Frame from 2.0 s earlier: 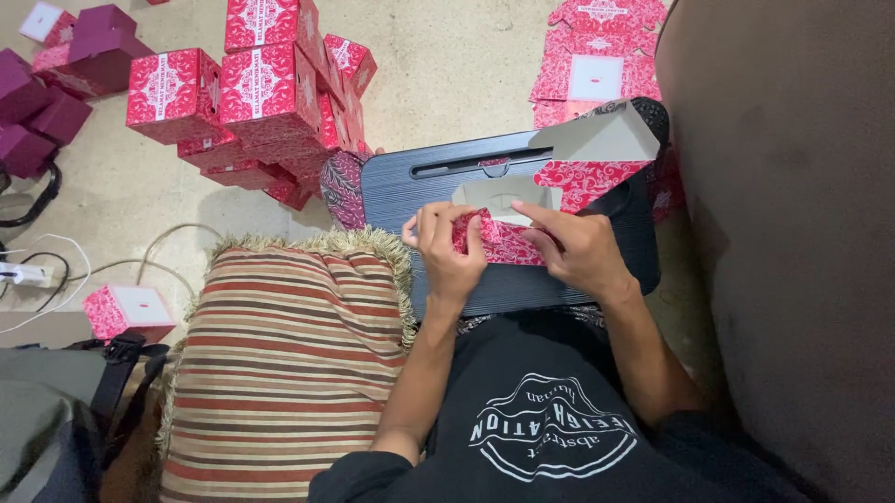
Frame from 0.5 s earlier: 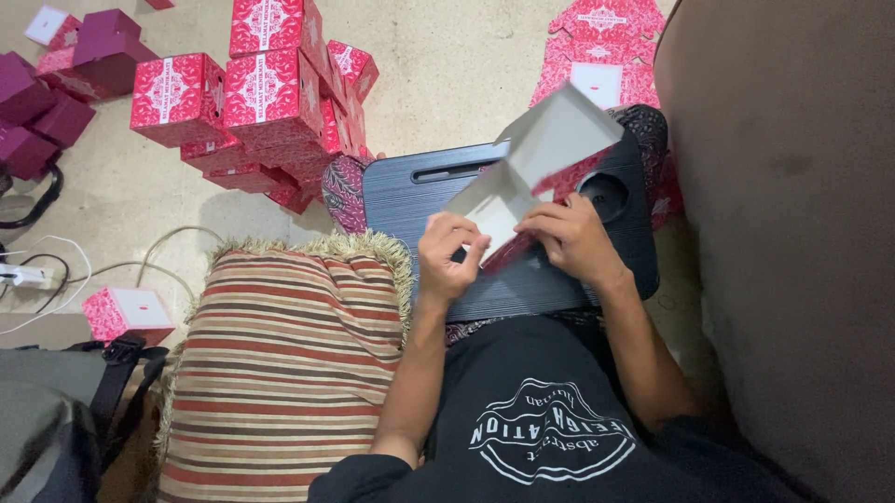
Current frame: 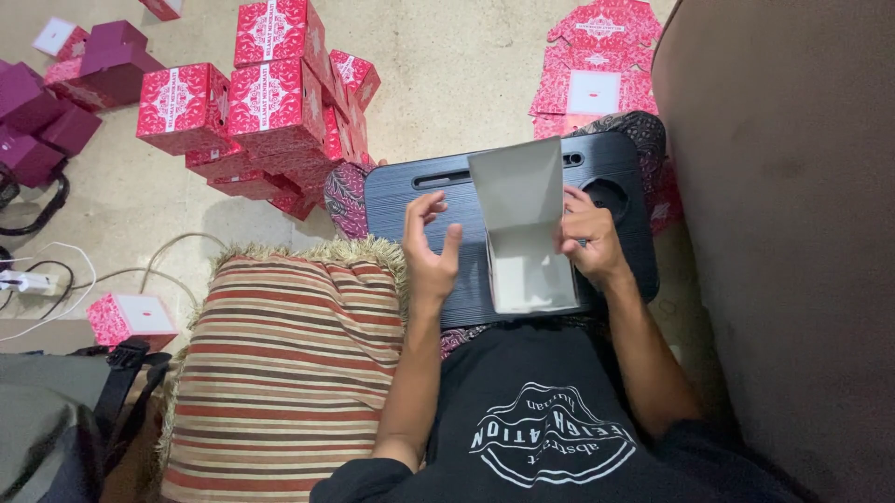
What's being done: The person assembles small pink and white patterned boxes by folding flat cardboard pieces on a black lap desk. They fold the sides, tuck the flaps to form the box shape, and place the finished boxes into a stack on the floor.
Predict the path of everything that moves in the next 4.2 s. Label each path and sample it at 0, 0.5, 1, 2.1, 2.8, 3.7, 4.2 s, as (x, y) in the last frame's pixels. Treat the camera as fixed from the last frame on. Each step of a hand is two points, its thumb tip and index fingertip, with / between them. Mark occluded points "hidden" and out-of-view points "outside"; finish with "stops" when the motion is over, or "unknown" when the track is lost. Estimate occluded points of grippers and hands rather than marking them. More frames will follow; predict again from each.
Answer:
pink and white patterned box: (527, 240) (512, 245) (520, 272) (514, 270) (512, 269) (495, 250) (492, 249)
left hand: (458, 223)/(442, 194) (442, 235)/(438, 194) (470, 254)/(504, 248) (466, 241)/(464, 219) (471, 246)/(471, 226) (459, 241)/(459, 215) (448, 238)/(455, 210)
right hand: (562, 252)/(562, 256) (557, 234)/(571, 268) (553, 250)/(563, 192) (567, 240)/(554, 192) (550, 230)/(548, 215) (542, 229)/(540, 208) (540, 229)/(540, 209)

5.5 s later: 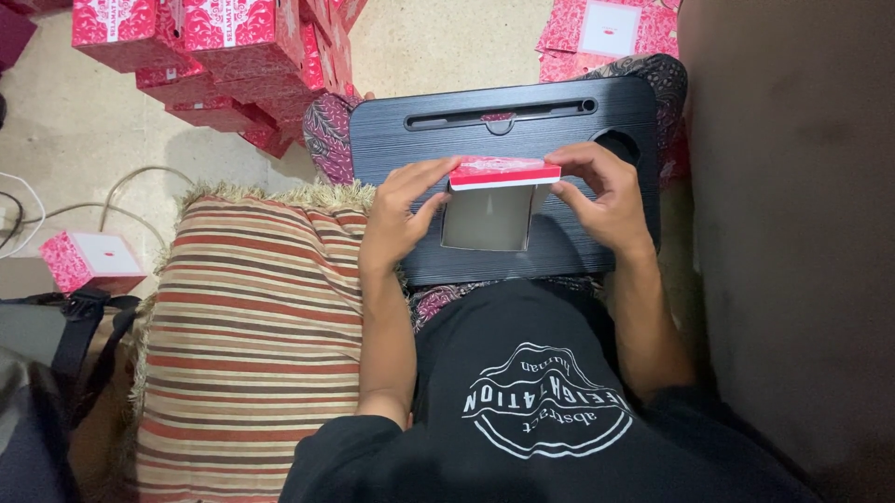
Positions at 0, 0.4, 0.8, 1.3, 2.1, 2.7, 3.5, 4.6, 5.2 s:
pink and white patterned box: (495, 203) (498, 189) (497, 162) (493, 176) (496, 174) (422, 135) outside outside outside
left hand: (446, 193)/(459, 161) (451, 189)/(460, 166) (456, 194)/(467, 176) (470, 221)/(462, 213) (489, 255)/(452, 135) (431, 213)/(351, 107) outside/(23, 0) (186, 40)/(22, 19) (385, 40)/(383, 40)
right hand: (551, 183)/(552, 160) (548, 182)/(548, 163) (543, 179)/(545, 168) (526, 214)/(530, 193) (520, 196)/(540, 125) (545, 178)/(523, 142) (555, 166)/(529, 141) (553, 160)/(527, 141) (504, 2)/outside

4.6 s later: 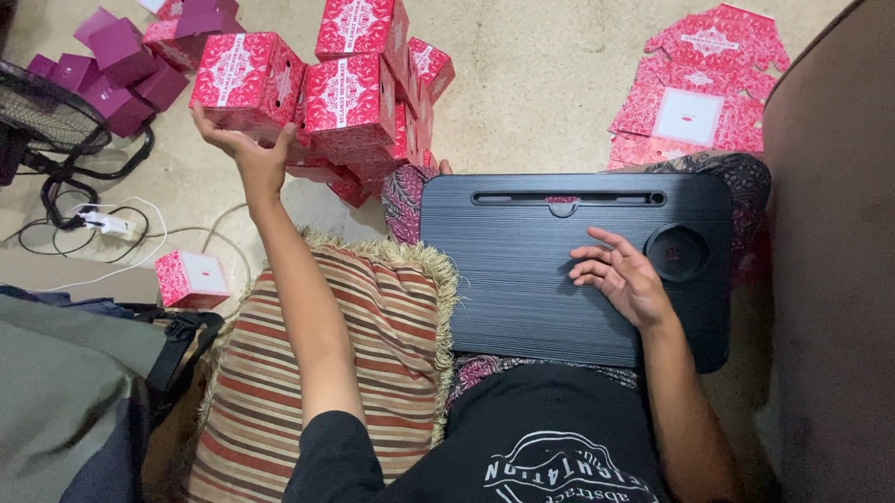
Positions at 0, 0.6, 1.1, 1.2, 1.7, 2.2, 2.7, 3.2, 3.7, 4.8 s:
flat pink and white cardboard box blank: (692, 101) (692, 101) (692, 101) (692, 101) (692, 101) (694, 95) (690, 88) (691, 91) outside (549, 247)
left hand: (303, 120)/(192, 104) (466, 135)/(464, 135) (521, 169)/(524, 141) (522, 169)/(525, 142) (526, 166)/(529, 138) (529, 164)/(532, 137) (528, 164)/(532, 135) (527, 166)/(531, 137) (526, 168)/(530, 138) (483, 133)/(485, 105)
right hand: (614, 255)/(590, 231) (580, 108)/(569, 89) (606, 91)/(658, 64) (610, 98)/(655, 66) (616, 96)/(654, 68) (618, 113)/(639, 68) (620, 111)/(638, 68) (651, 90)/(661, 77) outside (598, 218)/(626, 234)

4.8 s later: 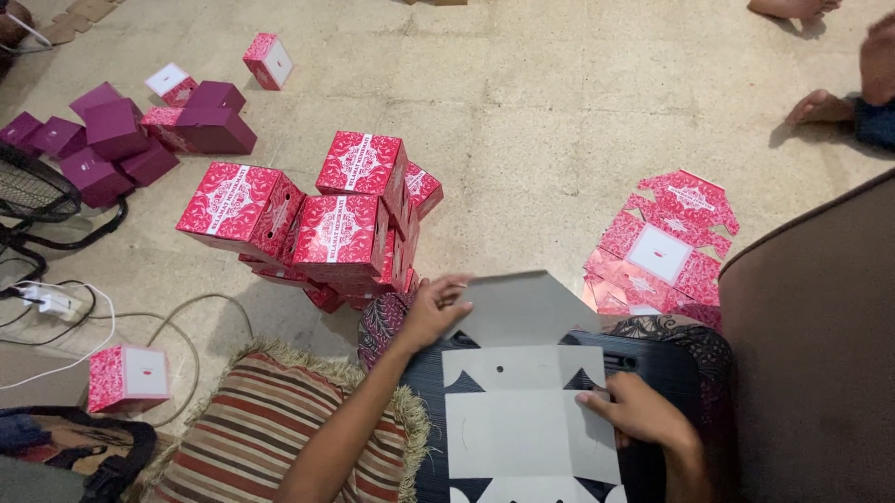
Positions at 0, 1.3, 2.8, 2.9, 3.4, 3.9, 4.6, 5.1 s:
flat pink and white cardboard box blank: (524, 398) (572, 440) outside outside outside (533, 488) (539, 474) (536, 461)
left hand: (471, 305)/(473, 278) (507, 389)/(541, 384) (489, 450)/(528, 427) (484, 450)/(534, 419) (500, 406)/(521, 396) (495, 419)/(499, 396) (481, 464)/(516, 456) (485, 473)/(495, 443)
right hand: (578, 398)/(605, 421) (640, 390)/(634, 387) (510, 466)/(537, 400) (522, 461)/(553, 397) (566, 494)/(581, 455) outside/(518, 484) outside (493, 437)/(500, 395)

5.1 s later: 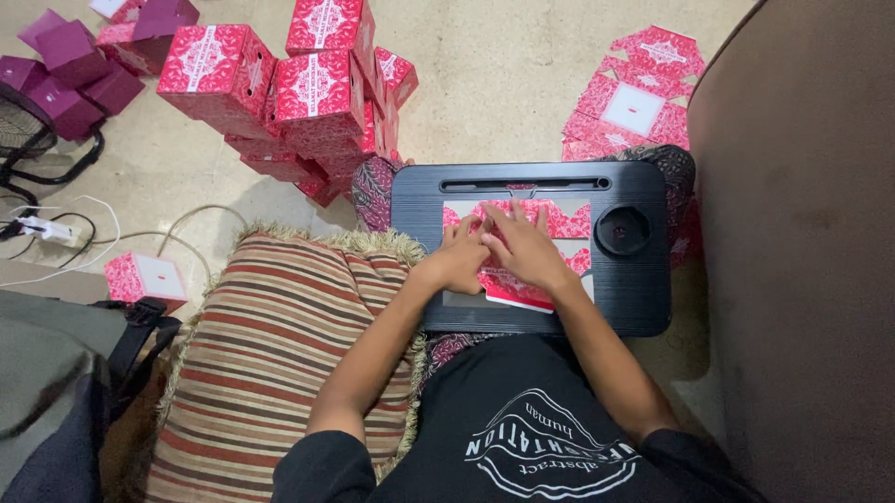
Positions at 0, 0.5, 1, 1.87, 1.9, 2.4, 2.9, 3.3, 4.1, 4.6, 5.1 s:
flat pink and white cardboard box blank: (517, 253) (516, 255) (524, 251) (498, 236) (498, 236) (494, 211) (486, 198) (486, 199) (489, 197) (485, 230) (502, 237)
left hand: (477, 288)/(485, 267) (477, 285)/(491, 267) (479, 237)/(507, 223) (490, 270)/(489, 216) (495, 279)/(494, 220) (515, 285)/(527, 251) (500, 248)/(501, 232) (500, 268)/(504, 217) (499, 256)/(499, 243) (562, 349)/(554, 290) (467, 216)/(448, 177)
right hand: (479, 240)/(483, 210) (522, 229)/(545, 191) (639, 223)/(616, 202) (508, 325)/(489, 255) (507, 324)/(489, 254) (524, 284)/(520, 269) (538, 243)/(558, 198) (509, 258)/(550, 200) (559, 224)/(574, 243) (570, 254)/(580, 238) (608, 239)/(588, 223)

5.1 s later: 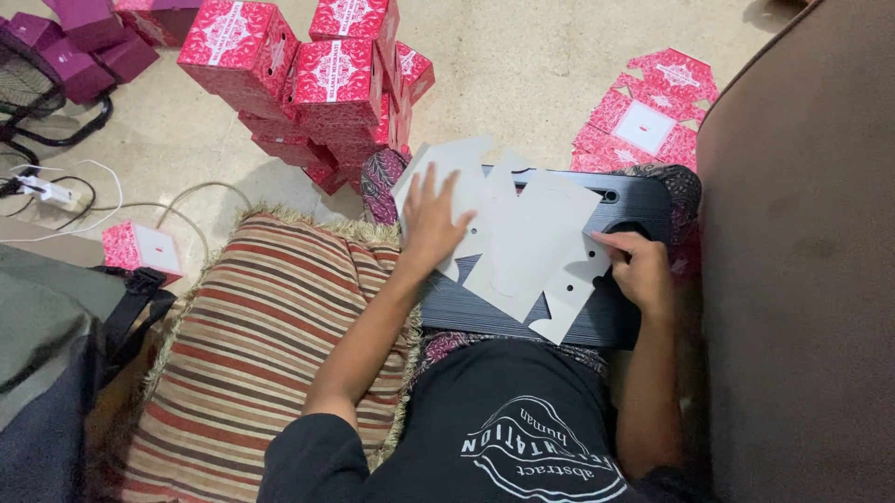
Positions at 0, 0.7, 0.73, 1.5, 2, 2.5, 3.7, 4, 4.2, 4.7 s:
flat pink and white cardboard box blank: (506, 238) (505, 240) (506, 240) (477, 269) (474, 260) (473, 261) (488, 263) (490, 262) stops
round black cup holder insert: (628, 235) (628, 235) (628, 235) (628, 235) (628, 235) (628, 235) (628, 235) (628, 235) (628, 235) (677, 243)
left hand: (474, 214)/(459, 173) (409, 186)/(407, 180) (409, 196)/(409, 188) (460, 227)/(461, 188) (492, 228)/(501, 172) (493, 233)/(503, 177) (492, 221)/(496, 214) (492, 218)/(496, 215) (494, 218)/(495, 213) (501, 221)/(504, 217)
right hand: (609, 249)/(592, 231) (603, 237)/(594, 233) (602, 237)/(593, 233) (511, 279)/(546, 233) (519, 269)/(547, 222) (509, 261)/(553, 222) (547, 241)/(551, 221) (573, 249)/(612, 208) (578, 248)/(607, 210) (657, 248)/(674, 219)

